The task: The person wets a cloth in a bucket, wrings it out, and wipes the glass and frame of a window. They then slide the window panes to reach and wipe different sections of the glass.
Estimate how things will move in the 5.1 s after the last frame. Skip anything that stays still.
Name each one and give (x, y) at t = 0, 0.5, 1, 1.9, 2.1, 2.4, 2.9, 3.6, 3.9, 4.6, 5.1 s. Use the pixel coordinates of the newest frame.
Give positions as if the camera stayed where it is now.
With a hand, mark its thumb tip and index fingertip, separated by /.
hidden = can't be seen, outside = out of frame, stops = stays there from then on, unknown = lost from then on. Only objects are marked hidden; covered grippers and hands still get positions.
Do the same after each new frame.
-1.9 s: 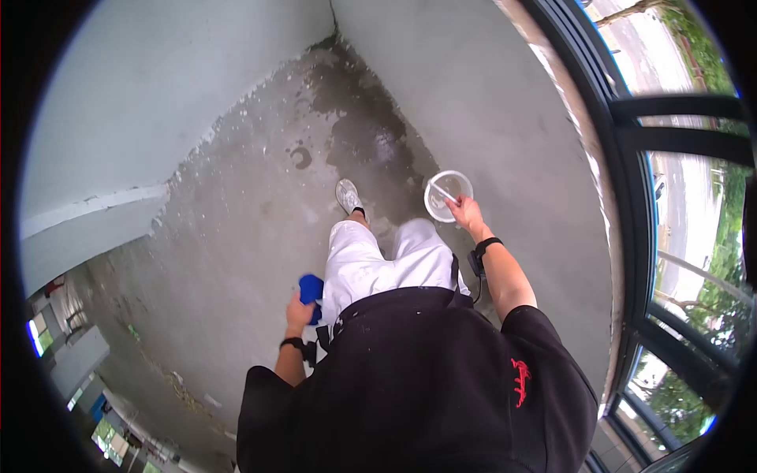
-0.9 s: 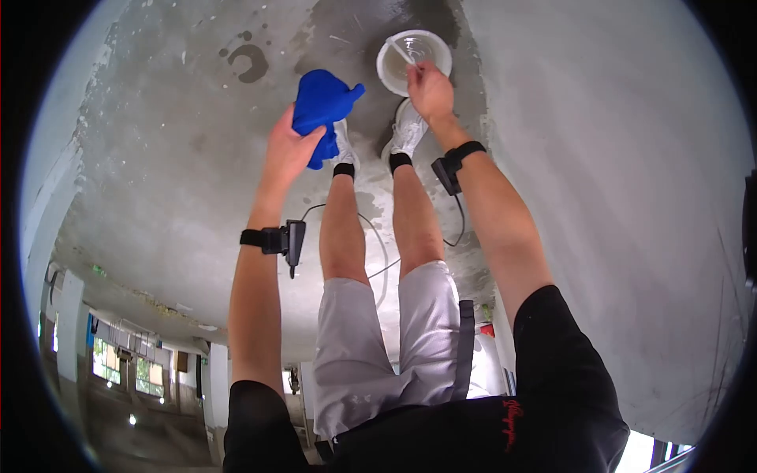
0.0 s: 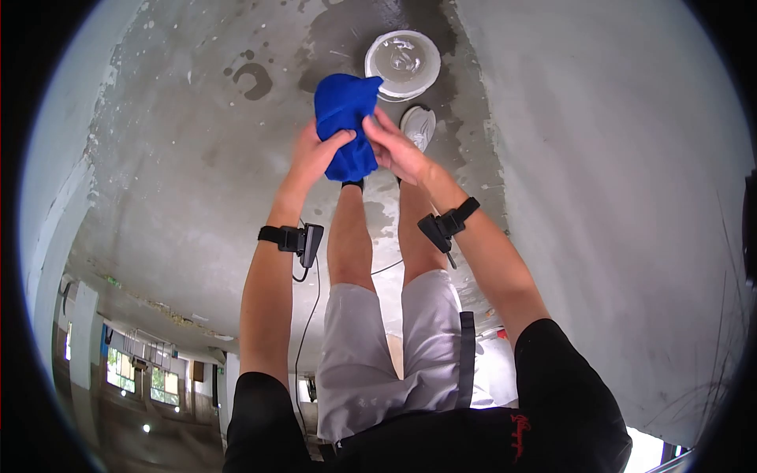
blue cloth: (347, 121) (413, 72) (395, 63) (396, 62) (406, 59) (411, 56) (415, 61) (424, 74) (424, 73) (410, 45) (423, 77)
left hand: (351, 130)/(343, 113) (399, 148)/(382, 125) (356, 141)/(346, 125) (361, 113)/(355, 104) (377, 97)/(375, 94) (410, 65)/(393, 63) (414, 45)/(413, 43) (432, 71)/(423, 48) (442, 71)/(435, 54) (428, 41)/(410, 38) (427, 62)/(425, 55)
right hand: (372, 115)/(364, 106) (407, 74)/(424, 65) (392, 62)/(405, 45) (400, 64)/(409, 49) (404, 61)/(417, 49) (411, 71)/(424, 56) (430, 69)/(448, 54) (420, 80)/(406, 76) (403, 101)/(395, 80) (402, 68)/(415, 55) (453, 74)/(430, 68)

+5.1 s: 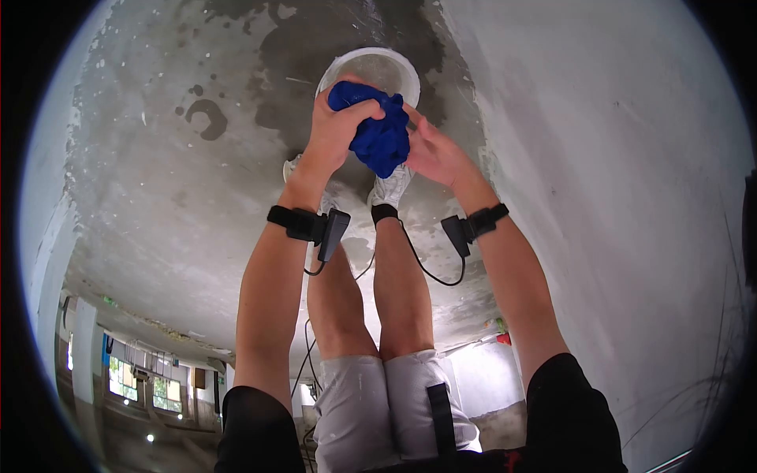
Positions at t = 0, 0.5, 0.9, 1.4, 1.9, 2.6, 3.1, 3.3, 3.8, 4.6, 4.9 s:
blue cloth: (374, 125) (379, 104) (361, 94) (403, 209) outside hidden outside outside outside stops
left hand: (377, 106)/(375, 94) (399, 89)/(382, 87) (368, 77)/(354, 78) (366, 219)/(366, 169) unknown
right hand: (415, 120)/(389, 105) (353, 152)/(354, 118) (376, 124)/(382, 102) (412, 256)/(436, 188) outside unknown

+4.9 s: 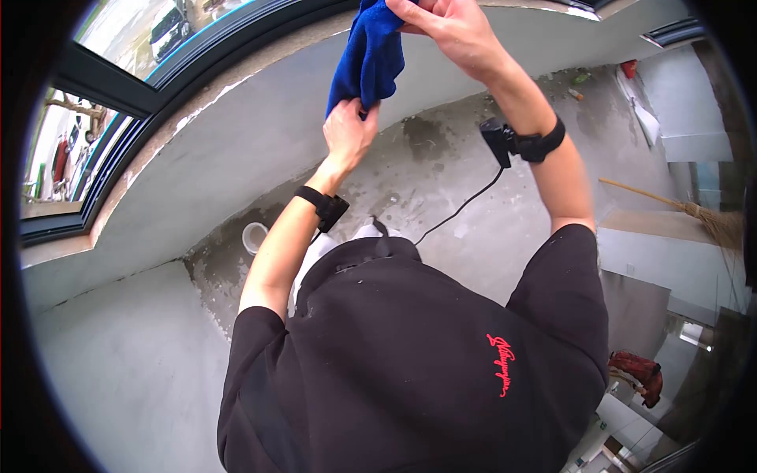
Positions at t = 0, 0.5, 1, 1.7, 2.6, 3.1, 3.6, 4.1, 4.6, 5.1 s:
blue cloth: (369, 57) (377, 112) (414, 183) (360, 128) hidden (187, 85) (175, 149) (116, 197) (152, 148) (190, 91)
left hand: (382, 107)/(362, 112) (317, 94)/(312, 91) (363, 183)/(361, 177) (274, 131)/(274, 119) unknown
right hand: outside (473, 74)/(482, 81) (466, 178)/(476, 182) (541, 85)/(548, 94) unknown

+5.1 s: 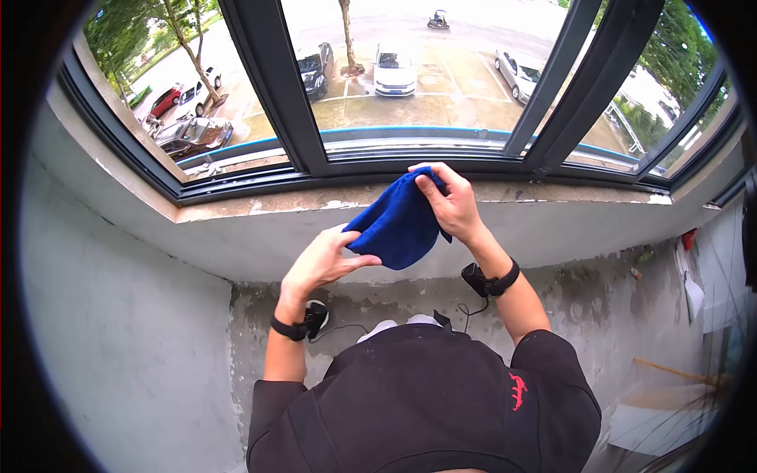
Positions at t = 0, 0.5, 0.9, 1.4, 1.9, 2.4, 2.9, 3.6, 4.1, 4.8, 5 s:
blue cloth: (400, 222) (374, 206) (407, 229) (418, 218) (410, 232) (419, 229) (414, 251) (417, 240) (455, 202) (461, 66) (441, 22)
left hand: (378, 261)/(365, 247) (332, 212)/(316, 212) (364, 236)/(365, 221) (376, 251)/(380, 243) (365, 254)/(364, 246) (367, 254)/(357, 244) (393, 229)/(390, 216) (400, 240)/(391, 228) (381, 221)/(381, 207) (382, 49)/(362, 31) (408, 19)/outside
right hand: (417, 181)/(411, 171) (435, 172)/(426, 172) (426, 180)/(421, 180) (438, 180)/(437, 178) (422, 195)/(421, 190) (451, 196)/(451, 193) (428, 238)/(436, 183) (425, 186)/(432, 179) (491, 162)/(495, 162) (507, 87)/(530, 59) (459, 34)/(498, 8)

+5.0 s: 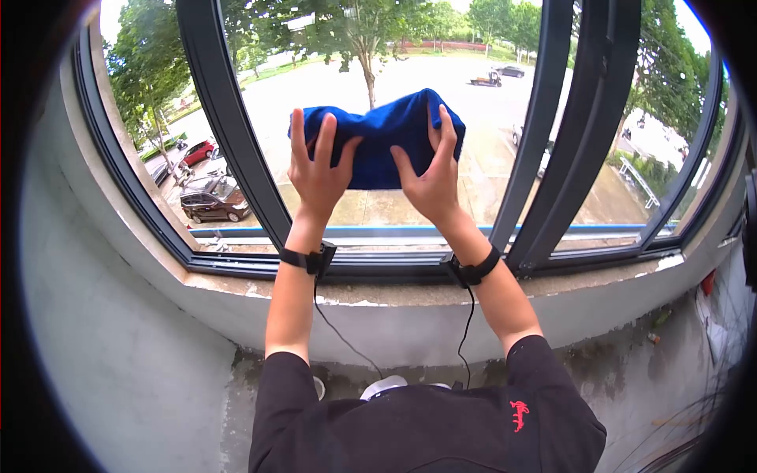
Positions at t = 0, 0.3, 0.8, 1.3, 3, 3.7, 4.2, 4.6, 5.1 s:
blue cloth: (376, 142) (358, 139) (338, 130) (335, 109) hidden (350, 234) (327, 138) (356, 222) (337, 177)
left hand: (350, 139)/(326, 115) (344, 145)/(332, 143) (324, 119)/(315, 115) (325, 97)/(310, 76) unknown
right hand: (395, 153)/(436, 114) (371, 147)/(390, 118) (356, 140)/(363, 104) (348, 117)/(354, 78) unknown

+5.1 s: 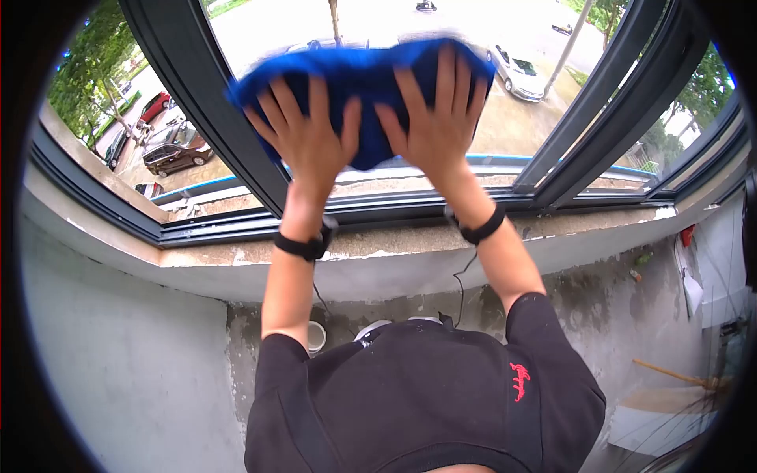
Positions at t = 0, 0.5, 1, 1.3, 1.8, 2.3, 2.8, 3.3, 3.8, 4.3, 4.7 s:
blue cloth: (363, 101) (365, 50) (385, 187) (385, 82) (391, 75) (389, 185) (394, 32) (396, 165) outside (386, 166) (381, 2)
left hand: (357, 103)/(316, 73) (363, 39)/outside (377, 190)/(352, 178) (374, 85)/(337, 55) (375, 77)/(337, 42) (381, 189)/(356, 177) (381, 34)/outside (388, 170)/(365, 149) outside (379, 167)/(352, 150) (366, 0)/outside
right hand: (379, 108)/(396, 67) (388, 48)/outside (397, 194)/(406, 175) (396, 99)/(416, 52) (401, 89)/(425, 44) (401, 194)/(412, 171) (412, 48)/outside (408, 178)/(420, 152) (416, 4)/outside (397, 178)/(408, 150) (386, 12)/outside

